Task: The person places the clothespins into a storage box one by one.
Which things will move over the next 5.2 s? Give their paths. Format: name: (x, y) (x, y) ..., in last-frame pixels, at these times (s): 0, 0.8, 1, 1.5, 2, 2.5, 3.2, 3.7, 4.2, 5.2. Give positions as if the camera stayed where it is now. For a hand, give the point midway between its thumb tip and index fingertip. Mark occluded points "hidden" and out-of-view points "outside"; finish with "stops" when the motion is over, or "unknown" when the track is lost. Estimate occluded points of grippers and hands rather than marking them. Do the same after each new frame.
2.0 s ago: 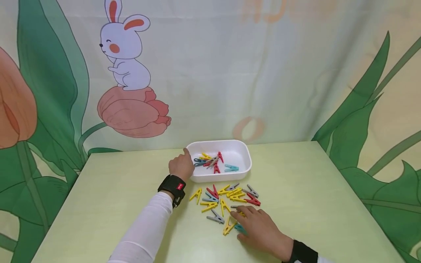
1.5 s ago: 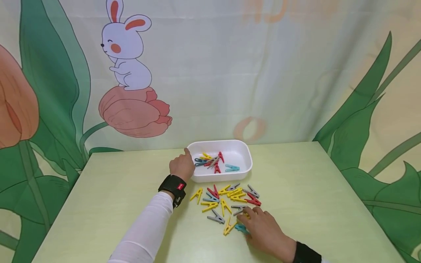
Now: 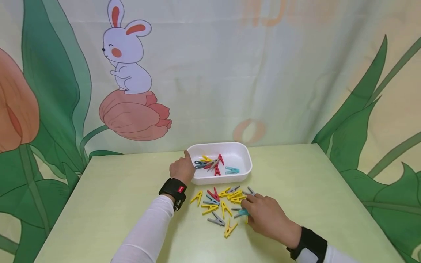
teal clothespin: (243, 213) (245, 177) (244, 169) (235, 156) (223, 148) (223, 149) (221, 159) (226, 170) stops
right hand: (237, 205) (238, 175) (235, 167) (227, 155) (217, 149) (216, 149) (214, 157) (213, 157) (217, 162) (231, 204)

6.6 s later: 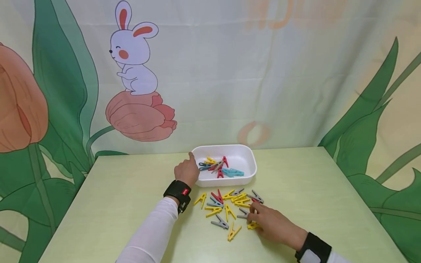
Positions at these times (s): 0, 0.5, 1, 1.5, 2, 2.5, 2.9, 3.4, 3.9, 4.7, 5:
yellow clothespin: (253, 226) (251, 223) (248, 202) (247, 179) (244, 157) (235, 142) (231, 140) (227, 150) (224, 148) (225, 162) (225, 162)
right hand: (242, 217) (241, 214) (240, 197) (238, 177) (234, 157) (225, 144) (222, 141) (220, 150) stops

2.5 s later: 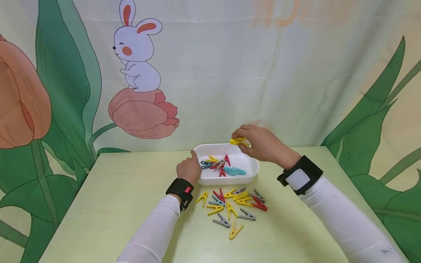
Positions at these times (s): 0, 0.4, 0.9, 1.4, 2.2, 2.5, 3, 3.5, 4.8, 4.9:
yellow clothespin: (238, 141) (234, 138) (230, 149) (226, 147) (228, 161) stops
right hand: (228, 143) (224, 140) (222, 149) (217, 147) (217, 145) (220, 146) (221, 160) (226, 178) (226, 217) (226, 218)

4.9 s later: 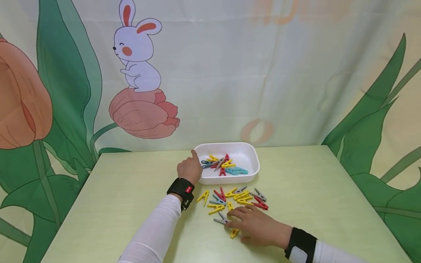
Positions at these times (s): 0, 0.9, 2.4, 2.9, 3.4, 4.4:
yellow clothespin: (234, 233) (236, 236) (238, 207) (237, 189) (236, 170) (229, 140)
right hand: (225, 223) (227, 225) (233, 198) (232, 184) (229, 168) (220, 142)

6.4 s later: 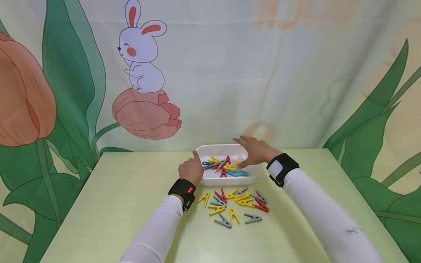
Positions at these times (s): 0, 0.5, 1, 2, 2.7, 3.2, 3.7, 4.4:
yellow clothespin: (246, 203) (246, 203) (246, 203) (246, 203) (246, 203) (246, 203) (245, 207) (243, 213)
right hand: (228, 150) (229, 152) (227, 166) (231, 193) (233, 206) (234, 212) (236, 214) (239, 216)

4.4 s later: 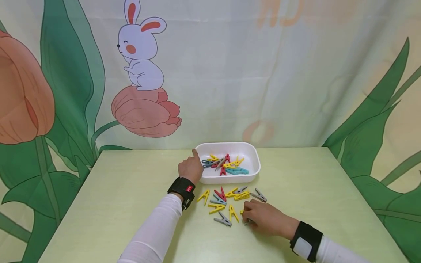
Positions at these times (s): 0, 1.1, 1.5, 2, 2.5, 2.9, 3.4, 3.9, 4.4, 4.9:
grey clothespin: (251, 221) (251, 206) (253, 192) (255, 179) (250, 162) (247, 155) (246, 150) (239, 147) (233, 149) (228, 151)
right hand: (239, 214) (239, 199) (241, 189) (243, 178) (241, 164) (237, 157) (234, 150) (228, 146) (222, 147) (217, 148)

